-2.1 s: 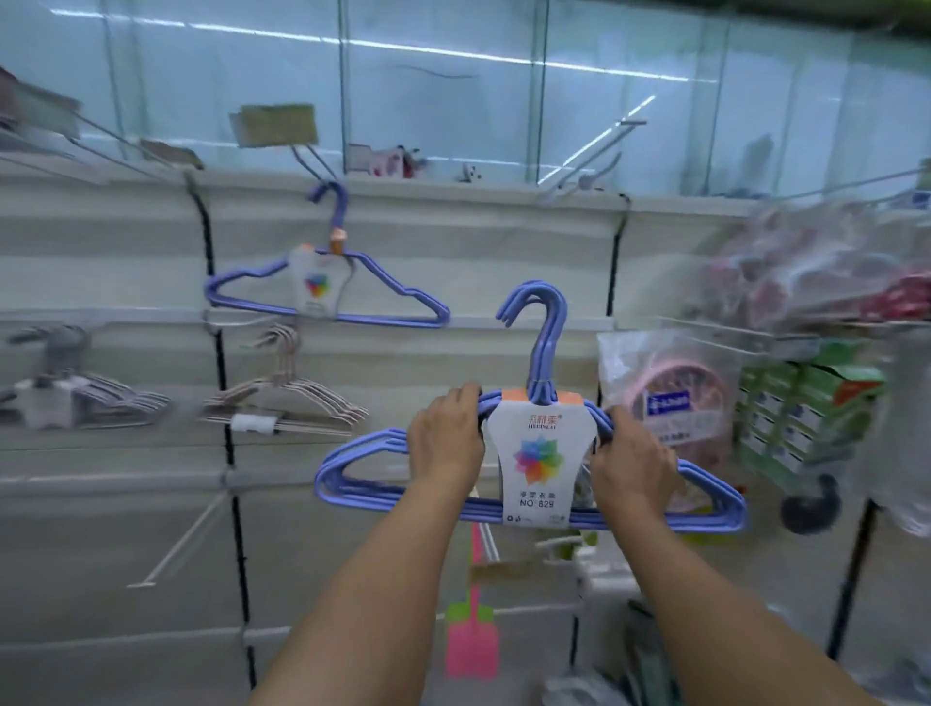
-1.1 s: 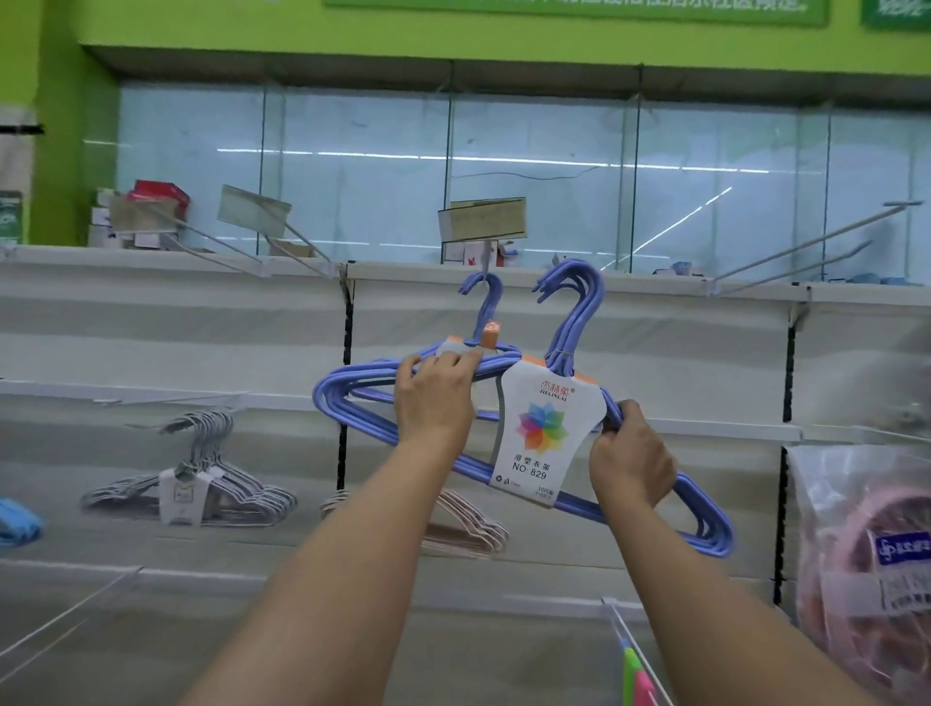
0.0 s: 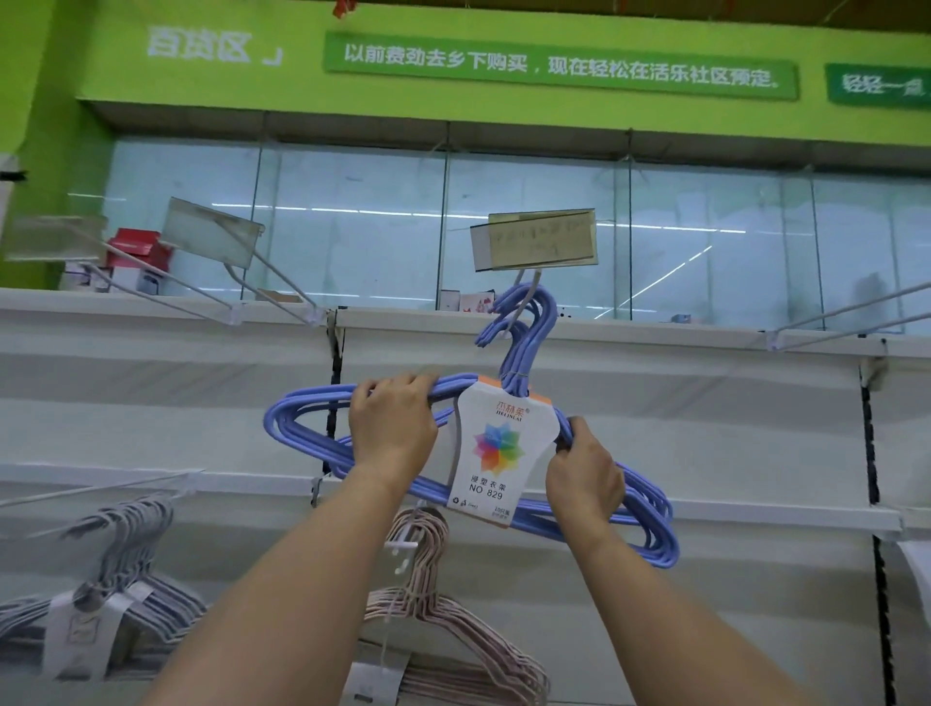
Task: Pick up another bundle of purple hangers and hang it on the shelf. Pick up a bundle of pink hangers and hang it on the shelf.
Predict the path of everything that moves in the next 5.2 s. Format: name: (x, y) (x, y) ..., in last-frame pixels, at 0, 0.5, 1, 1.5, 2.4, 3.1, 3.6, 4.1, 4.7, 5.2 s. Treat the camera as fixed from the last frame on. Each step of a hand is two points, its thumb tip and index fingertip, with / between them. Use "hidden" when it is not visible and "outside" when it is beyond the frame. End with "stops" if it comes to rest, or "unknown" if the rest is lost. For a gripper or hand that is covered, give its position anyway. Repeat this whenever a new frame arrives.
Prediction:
purple hanger bundle with white label: (496, 448) (507, 462) (512, 464) (521, 456) (484, 433) stops
left hand: (418, 390)/(432, 362) (436, 418)/(439, 395) (428, 418)/(434, 394) (395, 474)/(395, 428) outside unknown
right hand: (574, 447)/(560, 436) (585, 445)/(565, 433) (575, 448)/(582, 439) (580, 502)/(592, 446) outside unknown

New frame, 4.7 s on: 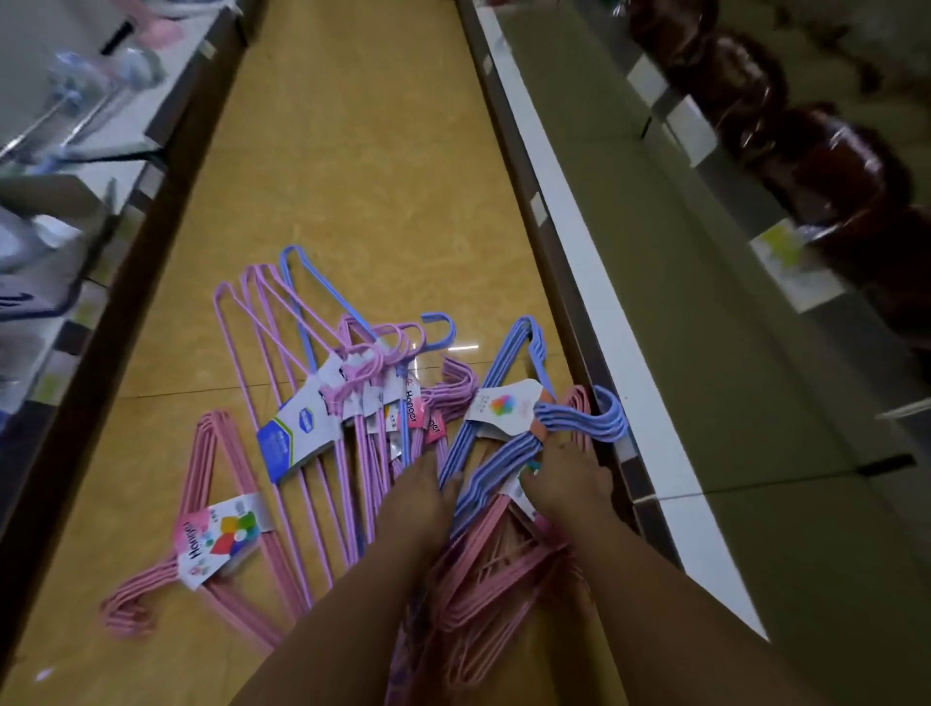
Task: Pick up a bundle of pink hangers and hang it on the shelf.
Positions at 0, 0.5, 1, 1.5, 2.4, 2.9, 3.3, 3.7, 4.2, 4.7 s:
purple hanger bundle with white label: (503, 409) (507, 408) (514, 397) (550, 402) (499, 403) (375, 218) hidden hidden hidden hidden
left hand: (460, 469)/(435, 452) (490, 494)/(484, 447) (509, 453)/(512, 447) (473, 424)/(475, 385) (433, 357)/(445, 335) (153, 160)/(215, 91) unknown
right hand: (521, 465)/(545, 427) (518, 465)/(539, 459) (504, 425)/(549, 436) (537, 435)/(572, 434) (568, 383)/(569, 361) (572, 29)/(532, 8) unknown

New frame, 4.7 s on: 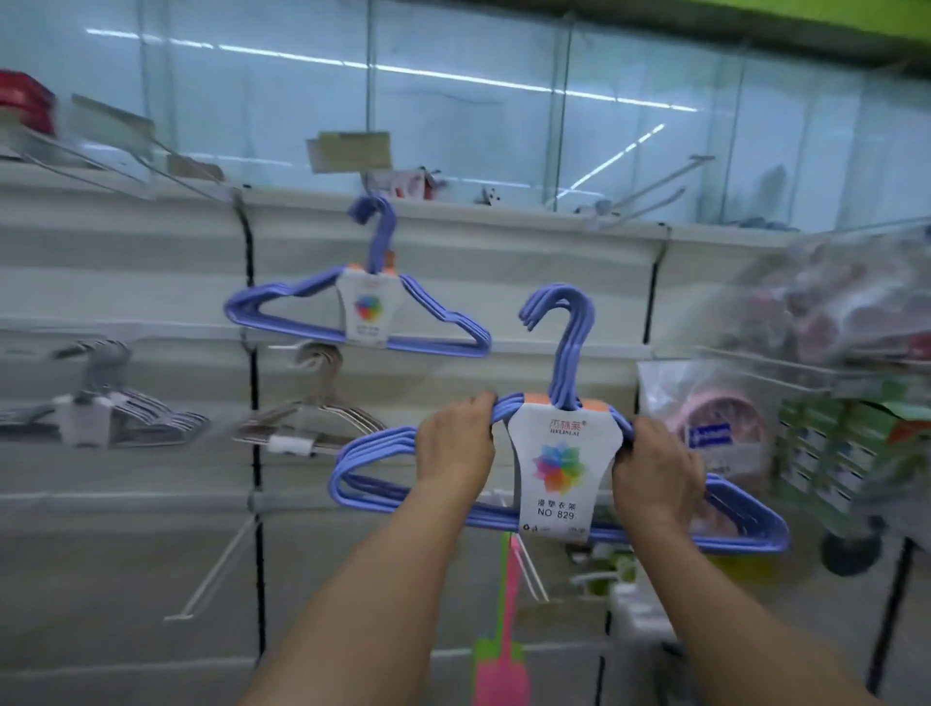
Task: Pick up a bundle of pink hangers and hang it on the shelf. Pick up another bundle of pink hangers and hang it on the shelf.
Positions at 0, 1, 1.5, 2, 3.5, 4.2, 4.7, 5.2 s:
purple hanger bundle with white label: (559, 467) (432, 310) (394, 293) (380, 312) (384, 319) (384, 319) hidden hidden
left hand: (476, 413)/(489, 394) (344, 266)/(358, 248) (311, 250)/(325, 234) (306, 276)/(316, 265) (390, 402)/(393, 381) (493, 586)/(486, 592) outside outside
right hand: (635, 445)/(631, 440) (486, 298)/(482, 298) (449, 286)/(441, 284) (429, 293)/(422, 290) (461, 416)/(468, 393) (588, 624)/(607, 616) outside outside

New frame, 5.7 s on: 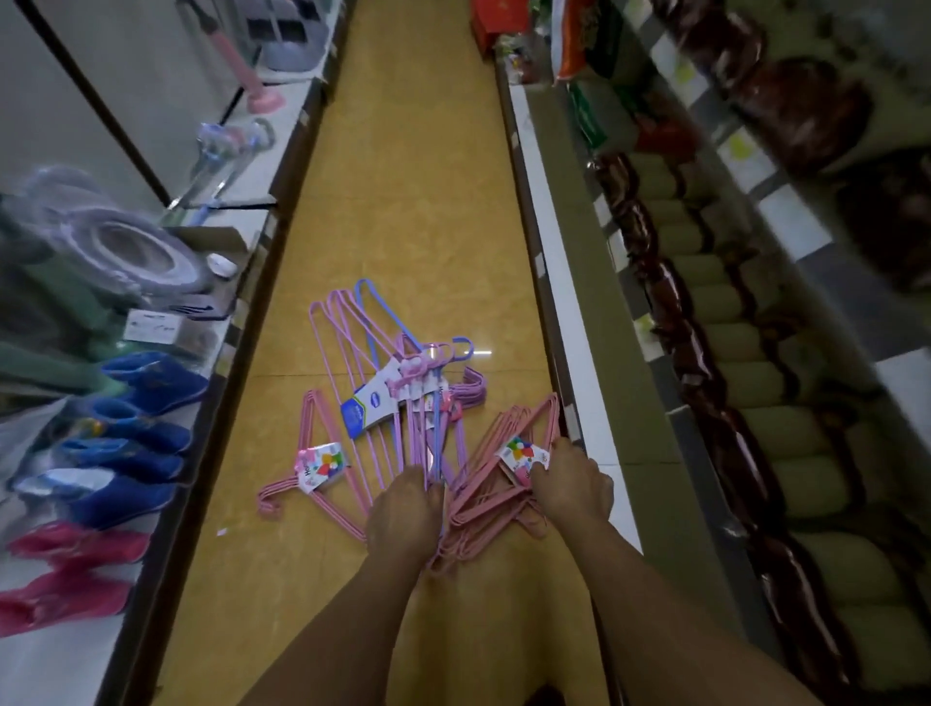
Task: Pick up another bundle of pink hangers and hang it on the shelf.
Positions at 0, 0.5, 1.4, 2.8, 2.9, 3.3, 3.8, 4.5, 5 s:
pink hanger bundle with colorful label: (519, 459) (519, 459) (511, 458) (504, 323) (473, 257) outside hidden hidden hidden
left hand: (438, 474)/(423, 470) (464, 492)/(464, 482) (480, 474)/(481, 457) (429, 375)/(426, 327) (401, 349)/(385, 285) (186, 203)/(191, 165) outside unknown
right hand: (535, 457)/(551, 447) (514, 487)/(520, 487) (507, 478)/(516, 486) (516, 369)/(533, 352) (497, 334)/(511, 309) (320, 120)/(304, 64) outside unknown

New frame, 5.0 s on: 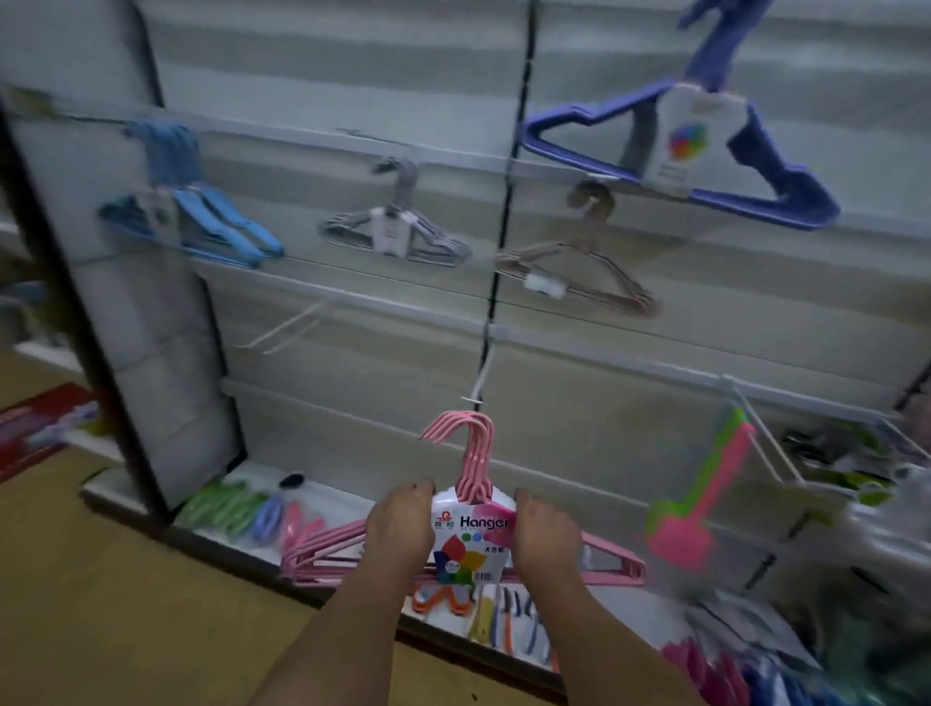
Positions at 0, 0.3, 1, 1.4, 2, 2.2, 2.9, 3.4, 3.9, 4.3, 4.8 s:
pink hanger bundle with colorful label: (470, 542) (341, 510) (298, 441) (312, 430) (294, 405) (293, 403) (292, 398) (283, 388) (301, 393) (314, 378) (325, 370)
left hand: (422, 517)/(432, 494) (293, 497)/(302, 470) (261, 428)/(275, 413) (275, 417)/(296, 402) (262, 387)/(272, 389) (255, 384)/(273, 387) (270, 375)/(284, 369) (296, 369)/(290, 334) (288, 383)/(295, 375) (305, 360)/(312, 351) (314, 355)/(319, 343)
right hand: (516, 515)/(516, 503) (388, 481)/(389, 477) (339, 418)/(339, 417) (351, 415)/(351, 414) (324, 404)/(330, 397) (323, 405)/(328, 396) (315, 404)/(329, 386) (279, 359)/(316, 339) (302, 388)/(329, 369) (324, 371)/(338, 367) (333, 363)/(350, 359)

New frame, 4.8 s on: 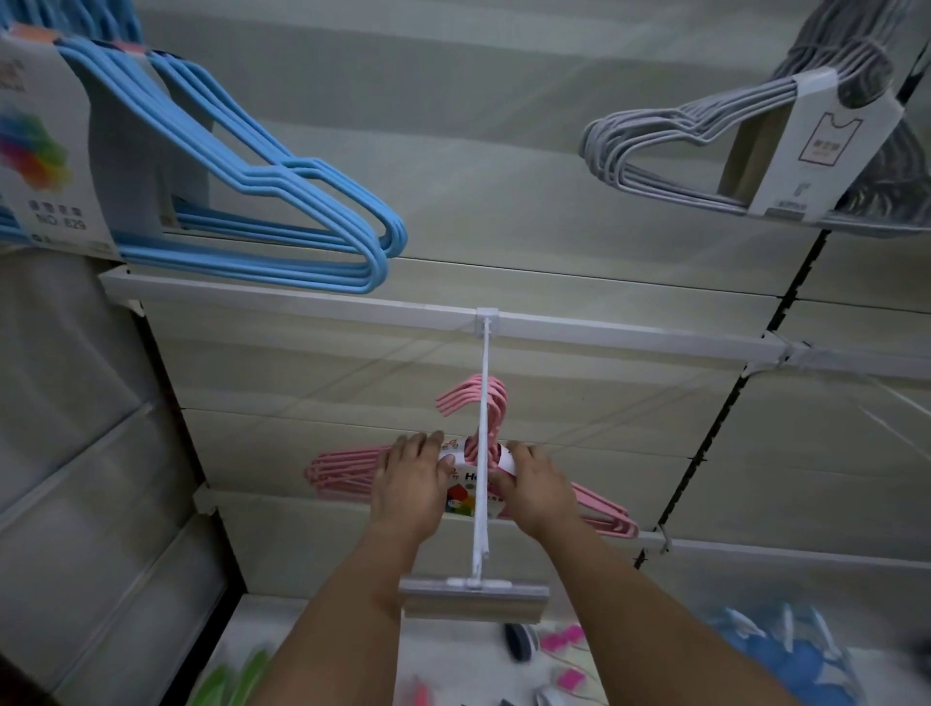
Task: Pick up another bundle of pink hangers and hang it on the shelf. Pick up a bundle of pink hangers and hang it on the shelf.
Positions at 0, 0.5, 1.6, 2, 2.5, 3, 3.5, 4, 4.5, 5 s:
left hand: (445, 456)/(437, 424) (434, 518)/(420, 490) unknown
right hand: (489, 465)/(506, 444) (543, 490)/(572, 470) unknown

